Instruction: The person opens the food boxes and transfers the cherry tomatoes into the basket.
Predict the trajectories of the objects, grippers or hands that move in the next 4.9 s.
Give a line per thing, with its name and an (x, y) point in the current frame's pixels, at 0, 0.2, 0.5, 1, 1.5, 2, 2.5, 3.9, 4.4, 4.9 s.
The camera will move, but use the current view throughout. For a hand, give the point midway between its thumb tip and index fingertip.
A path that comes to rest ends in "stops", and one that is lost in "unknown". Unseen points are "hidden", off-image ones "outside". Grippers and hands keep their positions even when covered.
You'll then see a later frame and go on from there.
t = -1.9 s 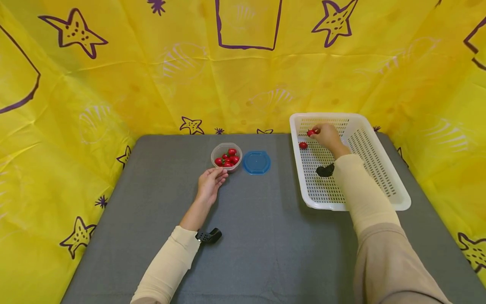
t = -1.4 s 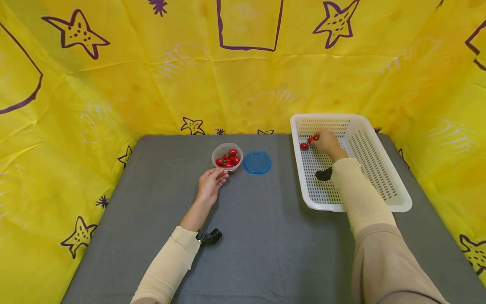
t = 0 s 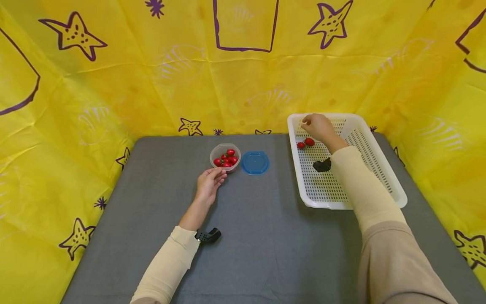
red cherry tomato: (230, 153) (230, 153) (230, 153) (230, 153) (230, 153) (230, 153) hidden hidden (227, 148) (238, 137)
right hand: (302, 123) (295, 122) (286, 120) (264, 123) (244, 130) (230, 140) (223, 149) (222, 155) (222, 151) (232, 141)

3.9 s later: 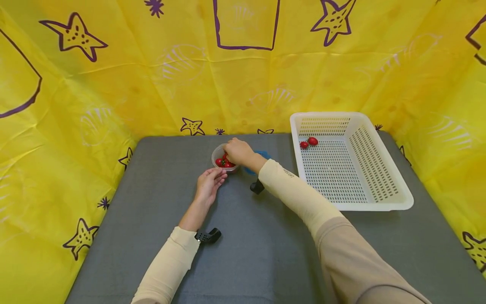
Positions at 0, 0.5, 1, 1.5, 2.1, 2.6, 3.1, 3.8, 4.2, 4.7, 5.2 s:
red cherry tomato: hidden (228, 148) (240, 137) (252, 131) (271, 119) (290, 116) (307, 117) (324, 127) (326, 135) (324, 140) (324, 143)
right hand: (224, 155) (223, 151) (234, 141) (247, 133) (266, 121) (286, 117) (303, 118) (321, 129) (324, 138) stops

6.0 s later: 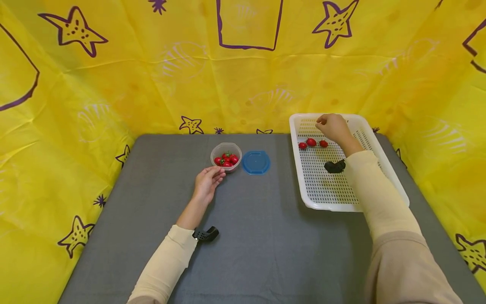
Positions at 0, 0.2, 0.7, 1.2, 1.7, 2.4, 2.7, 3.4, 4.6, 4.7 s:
right hand: (316, 123) (311, 120) (297, 117) (274, 120) (252, 128) (232, 145) (230, 150) (228, 159) stops

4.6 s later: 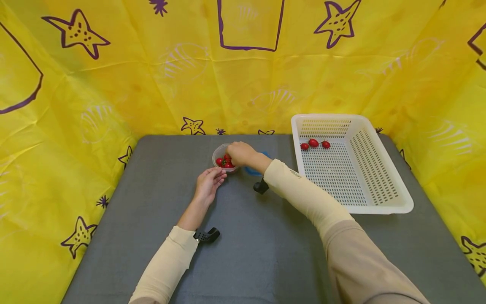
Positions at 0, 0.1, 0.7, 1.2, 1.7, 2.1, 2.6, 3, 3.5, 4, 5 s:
red cherry tomato: hidden hidden hidden hidden (230, 155) (233, 152) (241, 143) (253, 138) (268, 128) (286, 124) (309, 130)
right hand: (229, 161) (229, 161) (229, 162) (230, 161) (230, 158) (229, 153) (237, 147) (248, 140) (263, 130) (281, 126) (306, 130)

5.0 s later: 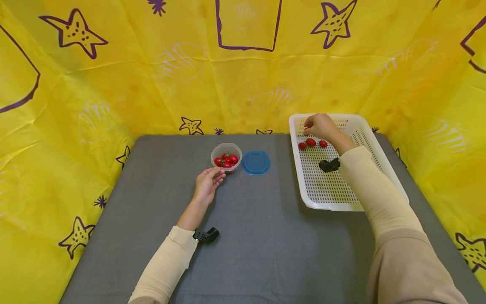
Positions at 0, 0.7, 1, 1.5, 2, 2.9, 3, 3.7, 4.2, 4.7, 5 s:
red cherry tomato: (307, 129) (324, 137) (328, 143) (330, 148) stops
right hand: (304, 130) (321, 136) (325, 140) (329, 146) (328, 144) (333, 141) (333, 140) (319, 126) (304, 120) (282, 117) (267, 121)

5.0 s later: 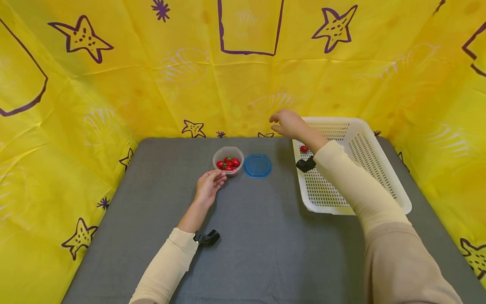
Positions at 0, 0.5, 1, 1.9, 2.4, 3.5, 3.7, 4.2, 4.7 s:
red cherry tomato: (219, 164) (219, 164) (219, 164) (219, 164) (220, 164) (222, 156) (224, 153) (232, 146) (241, 137)
right hand: (268, 124) (249, 131) (234, 141) (218, 161) (216, 166) (216, 158) (218, 156) (225, 150) (234, 140)

